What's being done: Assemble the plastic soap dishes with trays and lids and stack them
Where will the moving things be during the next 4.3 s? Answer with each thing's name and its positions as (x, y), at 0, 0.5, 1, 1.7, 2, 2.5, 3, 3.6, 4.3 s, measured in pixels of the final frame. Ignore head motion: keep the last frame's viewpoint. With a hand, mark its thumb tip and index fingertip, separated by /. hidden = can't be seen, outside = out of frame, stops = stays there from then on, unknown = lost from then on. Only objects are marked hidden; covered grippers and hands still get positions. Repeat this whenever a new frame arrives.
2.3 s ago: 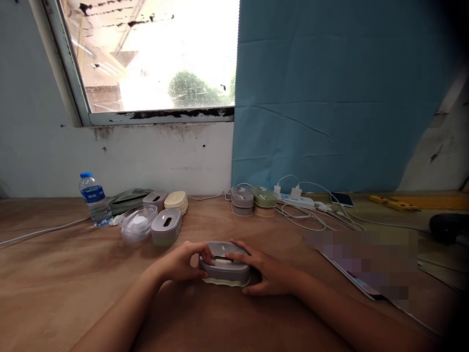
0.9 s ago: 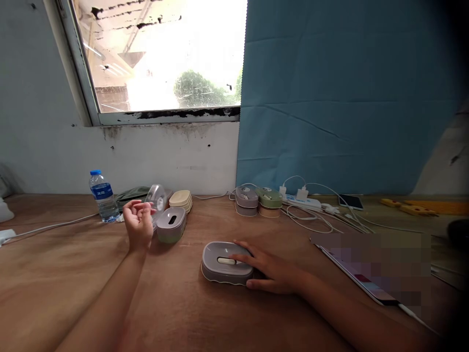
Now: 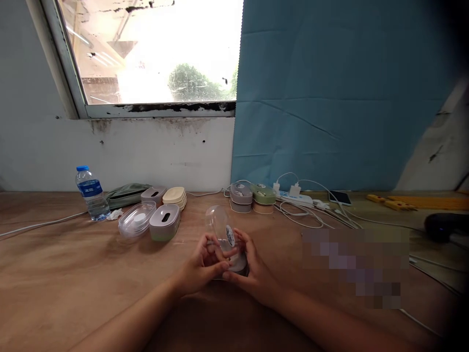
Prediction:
grey slotted soap dish: (233, 264) (233, 264) (222, 265) (222, 266) (222, 265) (221, 266) (215, 229) (217, 202) (222, 204)
cream soap tray: (219, 278) (219, 278) (219, 278) (221, 280) (220, 279) (220, 281) (214, 240) hidden hidden
clear plastic lid: (221, 231) (221, 245) (222, 251) (222, 253) (222, 253) (222, 254) (216, 220) (217, 196) (222, 195)
grey slotted soap dish: (165, 218) (165, 218) (165, 218) (165, 218) (165, 218) (165, 218) (165, 218) (167, 212) (177, 209)
left hand: (226, 263)/(218, 244) (192, 239)/(194, 229) (206, 245)/(204, 237) (209, 243)/(205, 239) (209, 244)/(205, 239) (209, 248)/(206, 239) (189, 227)/(189, 228) (174, 224)/(175, 220) (183, 226)/(187, 224)
right hand: (226, 274)/(235, 231) (239, 266)/(236, 233) (237, 275)/(231, 240) (244, 275)/(233, 243) (245, 285)/(233, 243) (246, 286)/(233, 248) (227, 240)/(219, 223) (221, 212)/(212, 204) (247, 253)/(236, 237)

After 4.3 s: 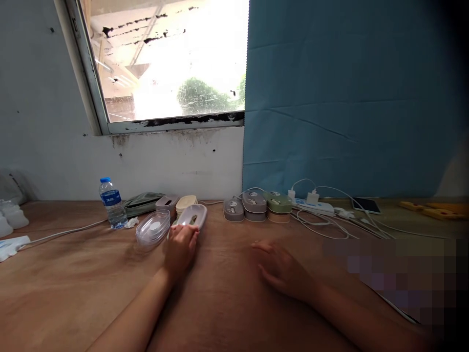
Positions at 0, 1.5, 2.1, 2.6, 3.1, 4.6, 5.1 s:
grey slotted soap dish: (191, 218) (271, 216) (252, 261) (254, 263) (251, 265) (247, 271) (247, 274)
cream soap tray: (187, 201) (253, 257) (250, 280) (254, 282) (251, 285) (245, 291) (245, 291)
clear plastic lid: (153, 227) (153, 227) (153, 227) (153, 227) (153, 227) (224, 228) (247, 268)
left hand: (197, 234)/(200, 232) (232, 268)/(234, 261) (237, 284)/(228, 244) (242, 288)/(239, 258) (244, 294)/(238, 264) (204, 230)/(202, 227) (224, 246)/(223, 240)
right hand: (264, 265)/(252, 247) (286, 243)/(283, 231) (274, 275)/(263, 264) (278, 289)/(259, 263) (278, 289)/(257, 271) (268, 278)/(254, 267) (271, 282)/(259, 257)

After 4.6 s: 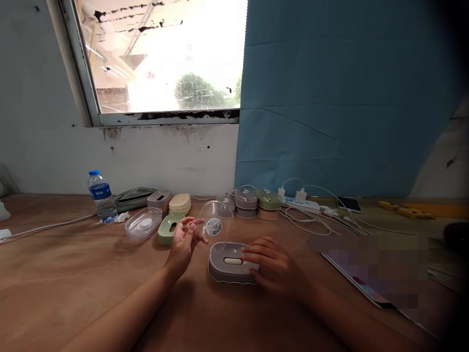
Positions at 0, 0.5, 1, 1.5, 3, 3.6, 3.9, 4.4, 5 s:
grey slotted soap dish: (234, 263) (234, 266) (234, 266) (232, 267) (232, 266) (219, 201) (222, 202) (221, 202) (227, 201)
clear plastic lid: (214, 222) (234, 260) (235, 257) (232, 255) (232, 254) (218, 193) (223, 195) (222, 194) (227, 193)
left hand: (194, 224)/(193, 221) (213, 239)/(213, 234) (205, 234)/(207, 232) (214, 246)/(212, 241) (204, 234)/(206, 227) (189, 227)/(184, 223) (196, 234)/(193, 225) (187, 233)/(187, 221) (182, 230)/(178, 216)
right hand: (254, 270)/(241, 259) (256, 273)/(246, 250) (252, 286)/(250, 258) (255, 291)/(241, 254) (254, 292)/(239, 251) (220, 212)/(219, 197) (218, 205)/(226, 193) (216, 211)/(218, 199) (255, 272)/(248, 270)

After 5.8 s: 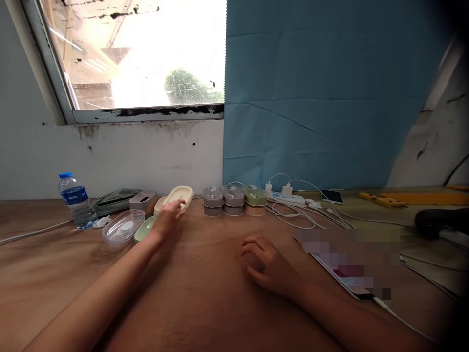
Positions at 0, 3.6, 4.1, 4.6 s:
cream soap tray: (178, 198) (213, 269) stops

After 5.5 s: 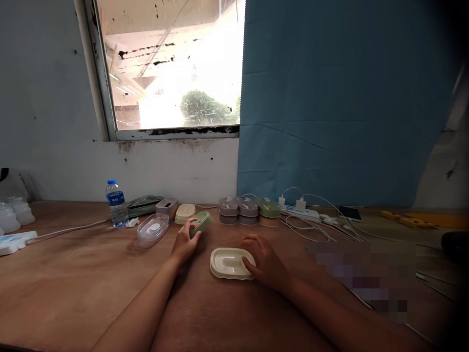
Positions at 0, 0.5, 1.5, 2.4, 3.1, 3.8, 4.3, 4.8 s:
green slotted soap dish: (199, 223) (233, 259) (232, 257) (231, 258) (230, 260) stops
cream soap tray: (232, 263) (234, 275) (230, 273) stops
clear plastic lid: (153, 228) (153, 228) (153, 226) (216, 224) (226, 235) (244, 231) (235, 243) (231, 254)
left hand: (199, 232)/(198, 221) (224, 272)/(232, 258) (157, 232)/(158, 225) (200, 221)/(194, 221) (210, 230)/(204, 229) (234, 252)/(223, 247) (210, 234)/(205, 234) unknown
right hand: (247, 257)/(241, 246) (248, 283)/(238, 245) (247, 281)/(236, 250) (245, 280)/(233, 252) (242, 279)/(239, 245) (241, 265)/(248, 229) (247, 267)/(248, 230) (242, 274)/(236, 241)

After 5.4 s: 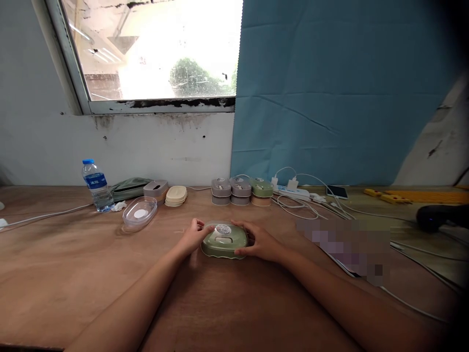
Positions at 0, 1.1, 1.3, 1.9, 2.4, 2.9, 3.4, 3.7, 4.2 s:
green slotted soap dish: (224, 243) (197, 199) (199, 197) stops
clear plastic lid: (224, 234) (198, 192) (200, 191) stops
cream soap tray: (176, 194) (177, 193) (177, 192) (213, 226) (231, 245) (233, 244) (228, 257) (227, 259) (223, 260)
grey slotted soap dish: (155, 188) (155, 188) (155, 188) (155, 188) (155, 188) (161, 179) (228, 240) (227, 243) (225, 244)
left hand: (213, 226)/(204, 224) (175, 203)/(182, 198) (176, 202)/(182, 199) (193, 242)/(199, 241) (175, 201)/(184, 197) (163, 189)/(164, 179) (204, 251)/(212, 237) (206, 253)/(215, 244) (149, 216)/(146, 203)
right hand: (236, 254)/(231, 223) (196, 214)/(196, 205) (198, 210)/(199, 201) (241, 255)/(235, 254) (258, 260)/(244, 253) (257, 259)/(246, 256) (248, 258)/(242, 239) (243, 265)/(231, 239) (244, 266)/(230, 238)

